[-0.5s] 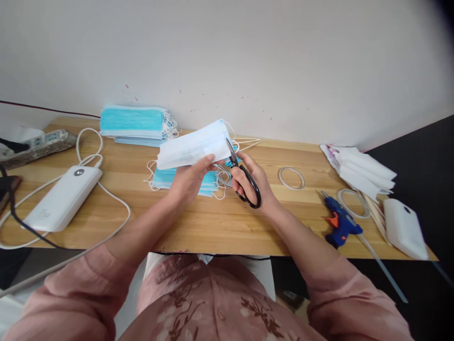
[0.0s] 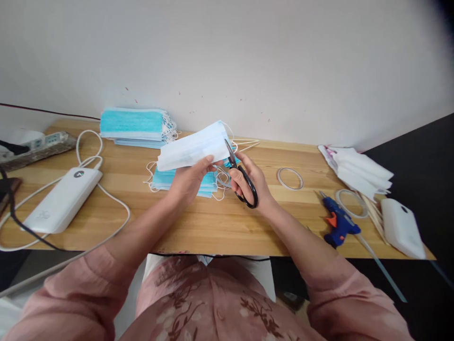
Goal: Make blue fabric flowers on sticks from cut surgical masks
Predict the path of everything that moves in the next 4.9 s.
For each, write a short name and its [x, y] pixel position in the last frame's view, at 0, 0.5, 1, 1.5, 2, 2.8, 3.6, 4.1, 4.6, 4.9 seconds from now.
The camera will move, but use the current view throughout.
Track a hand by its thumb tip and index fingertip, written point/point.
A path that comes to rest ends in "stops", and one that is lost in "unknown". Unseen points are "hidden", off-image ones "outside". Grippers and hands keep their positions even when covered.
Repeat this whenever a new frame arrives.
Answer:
black-handled scissors: [237, 170] [235, 171] [235, 171] [238, 171] [243, 170] [243, 169] [243, 168] [245, 166] [258, 159] [255, 164]
pale blue-white surgical mask: [194, 147] [188, 142] [188, 144] [195, 147] [201, 152] [203, 151] [203, 152] [204, 151] [208, 142] [212, 156]
left hand: [218, 156]/[210, 142] [206, 146]/[198, 141] [204, 144]/[201, 143] [210, 149]/[208, 148] [221, 160]/[218, 152] [223, 160]/[219, 152] [224, 161]/[220, 149] [225, 161]/[221, 149] unknown
right hand: [224, 168]/[228, 152] [227, 171]/[226, 154] [229, 170]/[225, 149] [231, 172]/[225, 147] [235, 168]/[228, 145] [237, 164]/[228, 150] [236, 163]/[230, 150] [238, 161]/[233, 147] [252, 155]/[245, 138] [245, 161]/[240, 141]

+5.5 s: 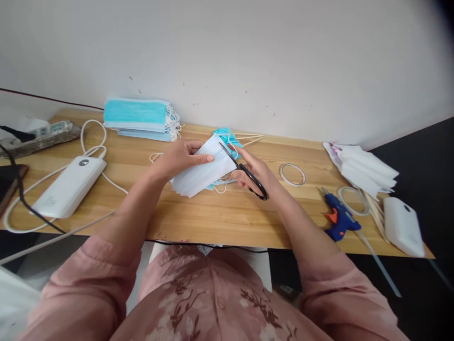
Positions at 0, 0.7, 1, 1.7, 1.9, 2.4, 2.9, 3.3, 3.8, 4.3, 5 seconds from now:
black-handled scissors: [242, 169] [240, 170] [239, 170] [241, 170] [240, 171] [240, 171] [240, 171] [239, 170] [239, 169] [262, 154] [244, 162]
pale blue-white surgical mask: [204, 168] [202, 170] [202, 169] [200, 170] [200, 170] [204, 177] [204, 177] [204, 177] [204, 177] [225, 152] [208, 144]
left hand: [216, 161]/[213, 157] [217, 155]/[211, 159] [216, 155]/[212, 159] [216, 156]/[212, 159] [216, 157]/[211, 161] [223, 164]/[217, 169] [224, 164]/[216, 168] [223, 163]/[216, 168] [223, 163]/[217, 168] [211, 142]/[218, 148] [218, 144]/[224, 141]
right hand: [226, 172]/[227, 145] [224, 177]/[225, 149] [223, 177]/[225, 149] [227, 176]/[225, 149] [228, 176]/[227, 147] [227, 175]/[226, 147] [226, 172]/[226, 148] [225, 174]/[225, 146] [224, 174]/[225, 147] [256, 143]/[252, 131] [234, 155]/[241, 135]

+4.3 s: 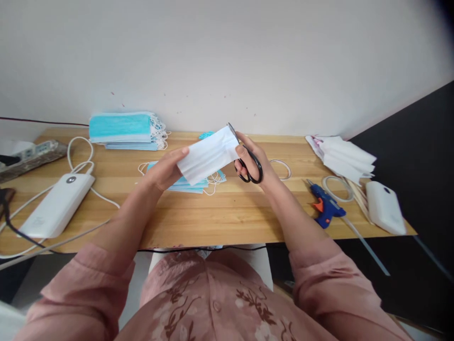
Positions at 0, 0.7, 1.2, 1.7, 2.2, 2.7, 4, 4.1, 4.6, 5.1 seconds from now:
black-handled scissors: [244, 153] [228, 163] [224, 164] [222, 169] [239, 151] [232, 159] [242, 150] [243, 150] [232, 156] [229, 158]
pale blue-white surgical mask: [209, 155] [191, 150] [185, 151] [174, 153] [179, 145] [188, 147] [210, 153] [210, 153] [210, 161] [189, 145]
left hand: [192, 147]/[202, 152] [199, 149]/[207, 145] [194, 145]/[197, 146] [191, 145]/[190, 146] [199, 149]/[198, 146] [210, 158]/[205, 156] unknown
right hand: [234, 144]/[234, 133] [216, 157]/[224, 138] [212, 164]/[219, 140] [207, 172]/[216, 146] [221, 167]/[225, 143] [217, 169]/[218, 150] [224, 155]/[230, 145] [225, 155]/[230, 144] [215, 162]/[220, 149] [212, 166]/[215, 148]

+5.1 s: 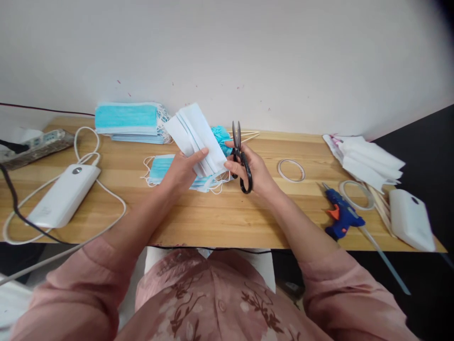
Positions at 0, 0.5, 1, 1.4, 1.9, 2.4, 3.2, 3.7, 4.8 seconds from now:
black-handled scissors: [240, 156] [237, 160] [238, 158] [235, 169] stops
pale blue-white surgical mask: [196, 140] [202, 149] [198, 149] [182, 139] [185, 140] [190, 143] stops
left hand: [214, 150]/[213, 143] [214, 148]/[219, 150] [214, 154]/[211, 152] [201, 141]/[198, 140] [205, 145]/[202, 144] [212, 152]/[206, 148] stops
right hand: [221, 164]/[225, 145] [220, 171]/[222, 146] [221, 163]/[226, 143] [222, 176]/[219, 171] [216, 176]/[213, 171] stops

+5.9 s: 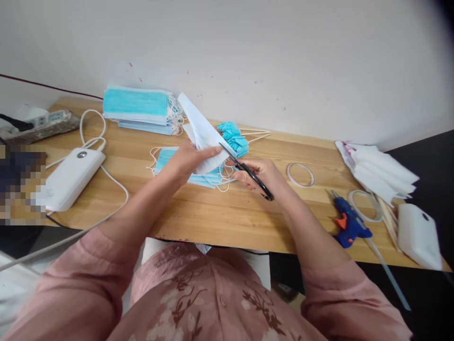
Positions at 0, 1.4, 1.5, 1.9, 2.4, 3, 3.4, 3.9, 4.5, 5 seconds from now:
left hand: [224, 148]/[218, 143] [218, 139]/[214, 137] [220, 140]/[215, 139] [223, 145]/[219, 143] [223, 145]/[219, 144] [223, 144]/[219, 142] [223, 145]/[218, 143] [218, 136]/[214, 135] [215, 133]/[210, 133] [213, 132]/[209, 132]
right hand: [228, 175]/[224, 167] [228, 173]/[233, 144] [228, 173]/[237, 138] [228, 173]/[235, 139] [227, 171]/[233, 142] stops

